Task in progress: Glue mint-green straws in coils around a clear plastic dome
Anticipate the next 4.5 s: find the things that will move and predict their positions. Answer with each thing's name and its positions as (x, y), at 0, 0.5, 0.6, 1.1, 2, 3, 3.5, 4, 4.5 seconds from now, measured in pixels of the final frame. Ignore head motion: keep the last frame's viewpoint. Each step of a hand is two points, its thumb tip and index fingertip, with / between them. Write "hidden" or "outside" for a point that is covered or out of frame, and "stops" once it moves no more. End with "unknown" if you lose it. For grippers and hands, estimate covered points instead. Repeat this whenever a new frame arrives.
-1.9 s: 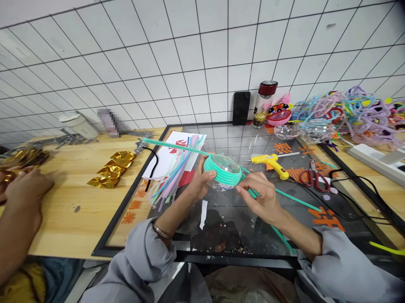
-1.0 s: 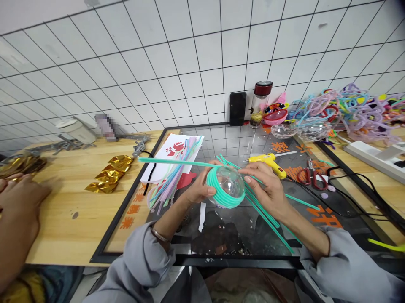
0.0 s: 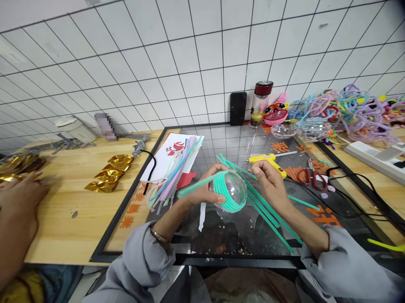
clear plastic dome wrapped with mint-green straws: (230, 191) (228, 190) (229, 191) (229, 192) (229, 192) (229, 191) (229, 186) (230, 183) (225, 178)
left hand: (224, 205)/(226, 173) (231, 208)/(231, 177) (232, 212)/(233, 178) (232, 214)/(237, 182) (231, 215)/(235, 182) (232, 212)/(235, 180) (233, 201)/(231, 173) (237, 193)/(229, 168) (229, 180)/(221, 162)
right hand: (252, 168)/(253, 177) (245, 175)/(238, 177) (244, 175)/(236, 175) (241, 177)/(231, 175) (243, 173)/(239, 183) (242, 177)/(231, 174) (241, 178)/(233, 164) (231, 181)/(234, 162) (232, 183)/(235, 162)

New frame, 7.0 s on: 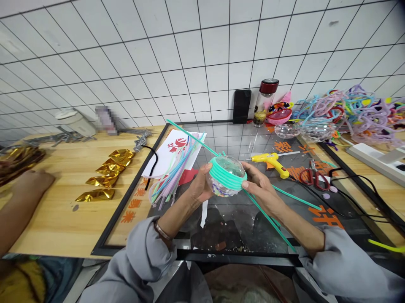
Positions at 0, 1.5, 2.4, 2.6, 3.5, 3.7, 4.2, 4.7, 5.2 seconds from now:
left hand: (214, 165)/(220, 166) (215, 166)/(222, 166) (216, 164)/(223, 164) (218, 163)/(226, 165) (217, 165)/(227, 167) (217, 165)/(226, 166) (201, 163)/(222, 164) unknown
right hand: (241, 182)/(236, 165) (242, 183)/(236, 163) (243, 188)/(246, 167) (236, 195)/(237, 177) (239, 190)/(237, 173) (238, 190)/(236, 173) (238, 197)/(239, 173) (244, 196)/(241, 162) (256, 176)/(245, 170)

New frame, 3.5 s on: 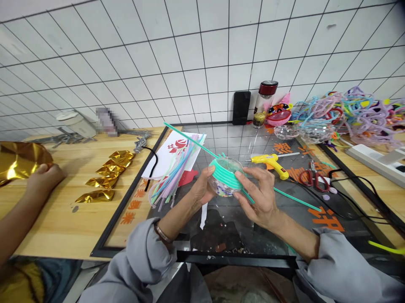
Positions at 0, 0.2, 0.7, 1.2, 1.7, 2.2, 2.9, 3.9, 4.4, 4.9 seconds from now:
clear plastic dome wrapped with mint-green straws: (227, 177) (227, 176) (218, 177) (224, 178) (228, 184) (230, 185) (238, 195) (234, 180) (234, 181) (224, 178)
left hand: (217, 166)/(227, 168) (216, 166)/(226, 168) (200, 164)/(221, 165) unknown
right hand: (238, 192)/(236, 174) (238, 192)/(236, 174) (238, 198)/(238, 174) (243, 198)/(240, 163) (255, 177)/(244, 171) (251, 174)/(249, 179) (259, 172)/(238, 174) (236, 191)/(240, 161) (233, 192)/(241, 162) (230, 195)/(234, 167)

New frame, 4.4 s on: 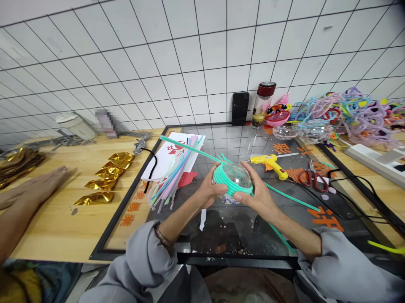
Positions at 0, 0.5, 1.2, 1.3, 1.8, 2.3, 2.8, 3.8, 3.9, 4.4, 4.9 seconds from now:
clear plastic dome wrapped with mint-green straws: (233, 182) (223, 179) (227, 187) (228, 189) (227, 187) (222, 176) (229, 179) stops
left hand: (228, 189)/(229, 165) (207, 175)/(227, 163) (211, 184)/(235, 170) (214, 188)/(237, 172) (213, 185)/(236, 168) (211, 174)/(227, 160) (222, 182)/(227, 163) (211, 175)/(229, 163) (210, 175)/(229, 163) (212, 176)/(230, 164) (216, 175)/(232, 164)
right hand: (232, 193)/(240, 162) (229, 196)/(233, 168) (247, 179)/(241, 174) (248, 179)/(242, 176) (254, 172)/(244, 175) (239, 184)/(236, 165) (232, 193)/(237, 162) (242, 183)/(236, 163) (241, 184)/(236, 163) (239, 185)/(237, 163) (244, 191)/(245, 179)

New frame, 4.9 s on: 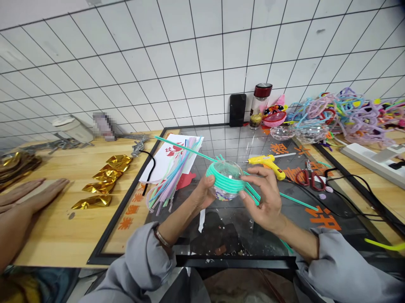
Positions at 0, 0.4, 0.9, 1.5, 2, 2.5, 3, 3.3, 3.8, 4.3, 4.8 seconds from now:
clear plastic dome wrapped with mint-green straws: (225, 180) (226, 180) (226, 180) (227, 182) (225, 180) (224, 185) (221, 186) (221, 184) (218, 176) (219, 177) (222, 177)
left hand: (213, 176)/(230, 165) (217, 178)/(228, 163) (217, 178)/(228, 163) (218, 183)/(228, 164) (209, 176)/(226, 168) (206, 177)/(226, 173) (200, 181)/(226, 167) (200, 178)/(224, 167) (200, 168)/(219, 160) (202, 170)/(221, 161) (209, 173)/(224, 162)
right hand: (242, 191)/(243, 179) (236, 194)/(239, 184) (235, 194)/(239, 185) (237, 201)/(238, 190) (246, 192)/(245, 172) (235, 196)/(237, 169) (242, 182)/(235, 173) (241, 180)/(233, 172) (241, 184)/(240, 182) (238, 185)/(241, 184) (234, 188)/(240, 182)

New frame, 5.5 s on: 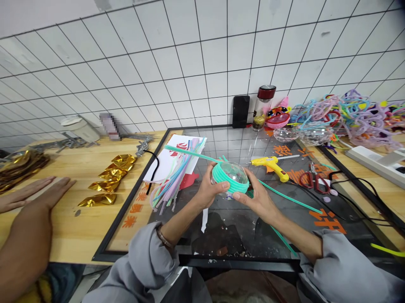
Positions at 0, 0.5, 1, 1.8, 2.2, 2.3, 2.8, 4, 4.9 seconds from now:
clear plastic dome wrapped with mint-green straws: (230, 180) (232, 184) (235, 192) (235, 191) (236, 191) (236, 191) (235, 193) (230, 186) (235, 189)
left hand: (229, 184)/(222, 166) (230, 195)/(229, 167) (232, 202)/(235, 173) (237, 199)/(236, 170) (238, 212)/(236, 170) (238, 213)/(237, 171) (236, 225)/(242, 176) (236, 209)/(235, 172) (240, 211)/(239, 175)
right hand: (232, 193)/(239, 168) (231, 204)/(235, 169) (233, 215)/(233, 170) (232, 204)/(234, 169) (233, 205)/(236, 166) (233, 208)/(237, 164) (232, 217)/(239, 162) (238, 201)/(237, 171) (236, 203)/(226, 185)

